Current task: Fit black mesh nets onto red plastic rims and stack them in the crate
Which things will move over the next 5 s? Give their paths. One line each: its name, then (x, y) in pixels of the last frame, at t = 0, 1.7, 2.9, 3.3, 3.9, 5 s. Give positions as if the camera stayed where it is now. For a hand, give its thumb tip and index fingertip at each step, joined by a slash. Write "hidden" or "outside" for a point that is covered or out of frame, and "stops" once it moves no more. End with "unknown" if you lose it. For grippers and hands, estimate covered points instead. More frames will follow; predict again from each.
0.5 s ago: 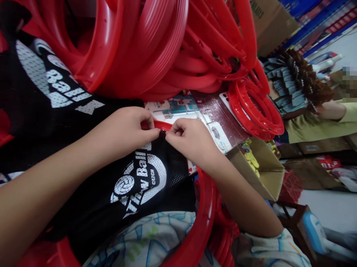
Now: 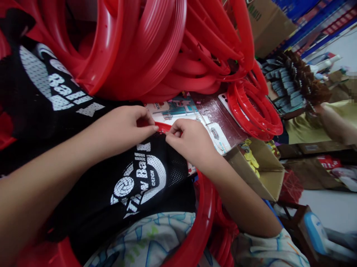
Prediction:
black mesh net with white logo: (134, 184) (121, 191) (122, 193) (117, 197) stops
red plastic rim: (205, 211) (203, 217) (204, 221) (201, 218) (202, 217) (203, 220)
right hand: (170, 133)/(172, 138) (162, 132)/(162, 136) (160, 135)/(157, 138) (163, 136)/(163, 140) (160, 139)/(168, 147) (168, 146)/(156, 138)

